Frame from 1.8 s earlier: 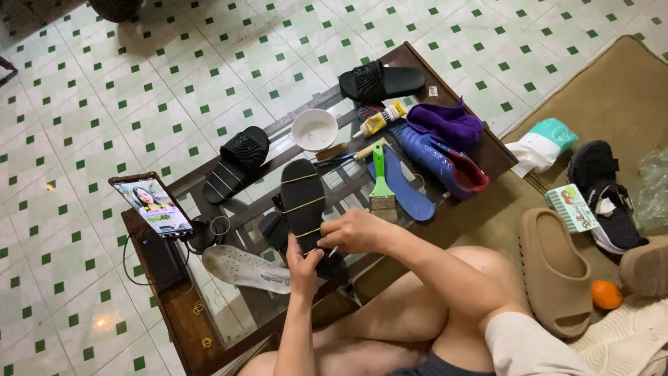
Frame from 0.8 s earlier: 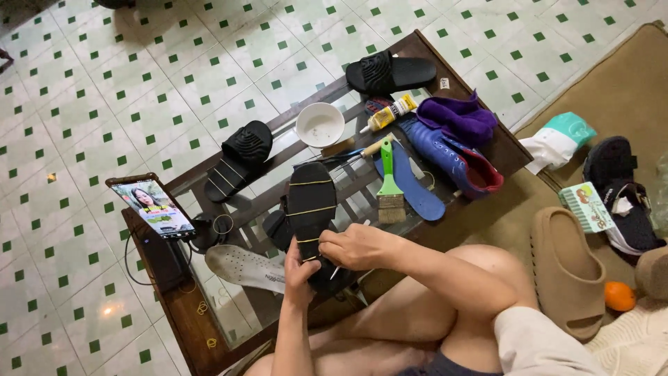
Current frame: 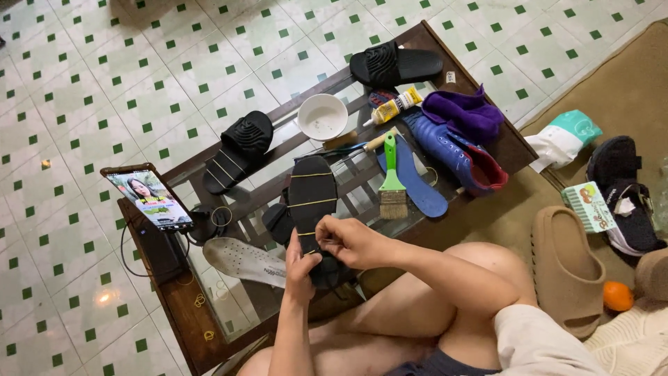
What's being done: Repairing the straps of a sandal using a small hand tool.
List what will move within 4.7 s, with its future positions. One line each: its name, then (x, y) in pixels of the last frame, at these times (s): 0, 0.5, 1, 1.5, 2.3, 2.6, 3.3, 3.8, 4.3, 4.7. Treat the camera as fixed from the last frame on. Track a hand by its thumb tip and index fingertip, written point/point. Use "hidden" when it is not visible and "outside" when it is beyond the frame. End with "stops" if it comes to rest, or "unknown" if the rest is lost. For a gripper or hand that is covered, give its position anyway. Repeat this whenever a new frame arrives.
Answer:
black sandal with yellow rubber bands: (313, 207) (311, 205) (310, 208) (308, 213) (327, 214) (329, 217) (325, 217) (331, 217) (319, 214) (328, 215)
small thin metal hand tool: (326, 242) (321, 242) (320, 247) (321, 246) (333, 251) (331, 259) (330, 264) (333, 273) (327, 262) (327, 270)
right hand: (324, 248)/(323, 243) (323, 244)/(318, 238) (322, 249)/(320, 243) (321, 253)/(320, 245) (332, 251)/(325, 256) (339, 251)/(331, 251) (327, 255)/(326, 252) (331, 259)/(331, 256) (332, 260)/(321, 255) (325, 253)/(325, 258)

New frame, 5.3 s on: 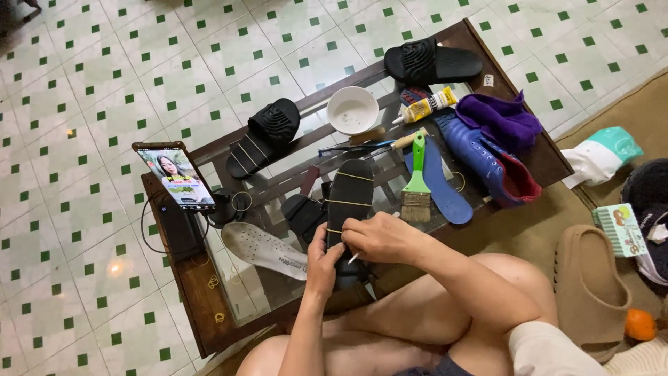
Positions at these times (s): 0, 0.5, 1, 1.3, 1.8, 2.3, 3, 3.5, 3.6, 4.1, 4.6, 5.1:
black sandal with yellow rubber bands: (351, 206) (342, 202) (344, 204) (337, 203) (336, 201) (331, 200) (327, 198) (333, 200) (333, 199) (331, 199) (320, 202) (299, 204)
small thin metal hand tool: (354, 258) (355, 240) (346, 253) (344, 241) (345, 231) (347, 232) (352, 220) (358, 225) (356, 222) (350, 232) (365, 229) (392, 287)
left hand: (340, 245)/(341, 222) (336, 245)/(333, 223) (339, 248)/(337, 223) (335, 248)/(332, 223) (333, 244)/(330, 220) (336, 244)/(331, 219) (332, 244)/(325, 218) (334, 246)/(331, 220) (334, 245)/(329, 219) (333, 242)/(328, 218) (337, 241)/(316, 216) (312, 228)/(305, 224)
right hand: (355, 241)/(353, 243) (351, 246)/(347, 241) (345, 242)/(330, 239) (344, 245)/(343, 236) (342, 235)/(346, 230) (345, 216)/(349, 220) (357, 223)/(345, 221) (367, 217)/(361, 213) (364, 215)/(356, 210) (349, 239)/(347, 233) (369, 231)/(367, 233) (399, 297)/(405, 289)

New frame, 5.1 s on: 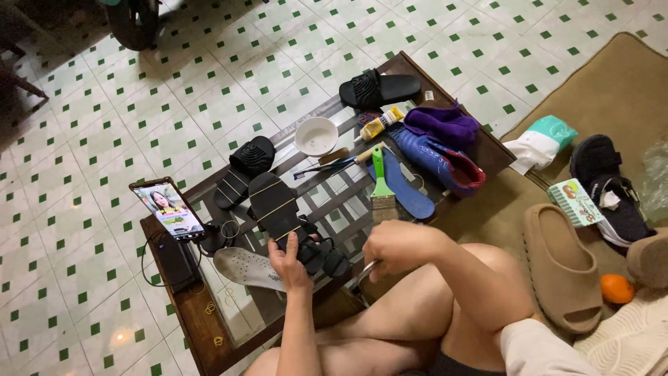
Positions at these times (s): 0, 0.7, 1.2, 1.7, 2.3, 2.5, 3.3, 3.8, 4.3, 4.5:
black sandal with yellow rubber bands: (278, 212) (280, 212) (281, 217) (285, 226) (296, 218) stops
small thin metal hand tool: (365, 272) (403, 281) (356, 266) (314, 253) (317, 248) (318, 251) (325, 253) (319, 250) (331, 236) (325, 244)
left hand: (292, 231)/(285, 230) (302, 242)/(289, 228) (303, 247)/(278, 235) (295, 265)/(279, 244) (303, 260)/(299, 237) stops
right hand: (372, 279)/(378, 272) (372, 335)/(380, 332) (331, 278)/(325, 278) (309, 257)/(307, 257) (318, 248)/(318, 246) (318, 255)/(318, 247) (319, 259)/(316, 259) (323, 253)/(316, 250) (327, 243)/(322, 239) (318, 253)/(322, 245)

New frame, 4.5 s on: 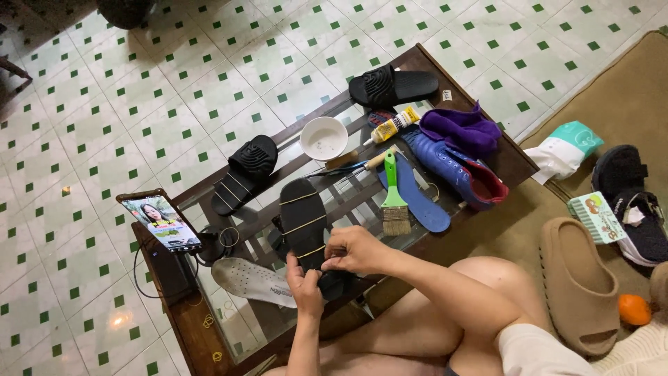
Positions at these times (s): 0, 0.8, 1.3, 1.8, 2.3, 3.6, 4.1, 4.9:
small thin metal hand tool: (334, 257) (340, 241) (336, 250) (340, 250) (337, 249) (330, 258) stops
right hand: (327, 267)/(331, 259) (333, 250)/(334, 247) (331, 263)/(335, 255) (333, 260)/(331, 254) (327, 256)/(325, 254) (331, 264)/(324, 262) stops

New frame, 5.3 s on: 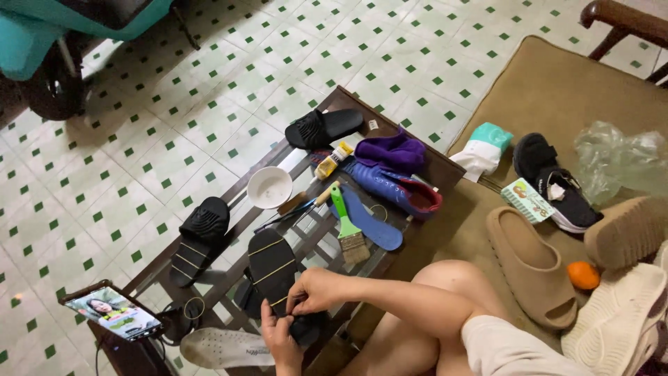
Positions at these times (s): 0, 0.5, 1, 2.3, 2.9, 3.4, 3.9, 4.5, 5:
black sandal with yellow rubber bands: (274, 274) (258, 277) (255, 275) (268, 273) (273, 272) (276, 271) (274, 272) (275, 274) (280, 274)
small thin metal hand tool: (296, 300) (293, 306) (288, 314) (294, 306) (298, 310) (296, 312) (292, 309) (291, 302) (291, 309)
left hand: (286, 319)/(270, 296) (278, 324)/(264, 290) (270, 322)/(255, 294) (284, 316)/(269, 291) (285, 317)/(267, 291) (285, 317)/(270, 292) (288, 316)/(272, 293) (287, 317)/(272, 297) (289, 319)/(274, 298)
right hand: (300, 311)/(293, 311) (390, 230)/(370, 219) (287, 318)/(278, 318) (292, 307)/(288, 309) (291, 307)/(288, 307) (294, 306)/(290, 306) (296, 309)/(291, 306) (291, 309)/(284, 305) (299, 315)/(284, 315)

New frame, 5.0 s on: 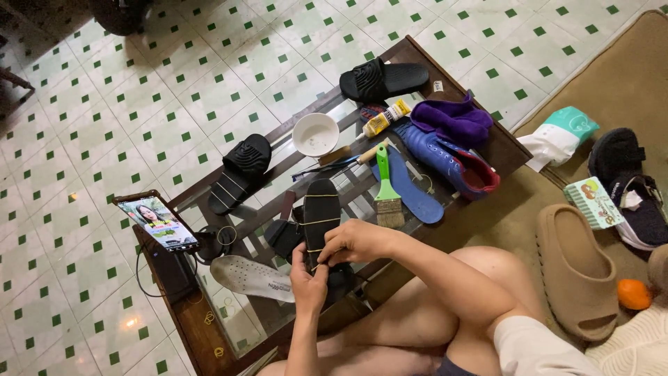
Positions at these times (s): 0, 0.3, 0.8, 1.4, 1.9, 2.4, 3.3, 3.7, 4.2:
small thin metal hand tool: (330, 256) (332, 256) (329, 261) (324, 268) (326, 270) (323, 272) (324, 248) (322, 265) (338, 248)
left hand: (323, 266)/(311, 243) (325, 265)/(316, 245) (322, 265)/(315, 242) (313, 279)/(311, 246) stops
right hand: (336, 263)/(323, 260) (336, 261)/(329, 260) (330, 261)/(338, 259) (317, 256)/(310, 255) (316, 253)/(317, 260) (320, 267)/(321, 267) (317, 253)/(318, 256) (329, 263)/(321, 263) (335, 258)/(332, 263)

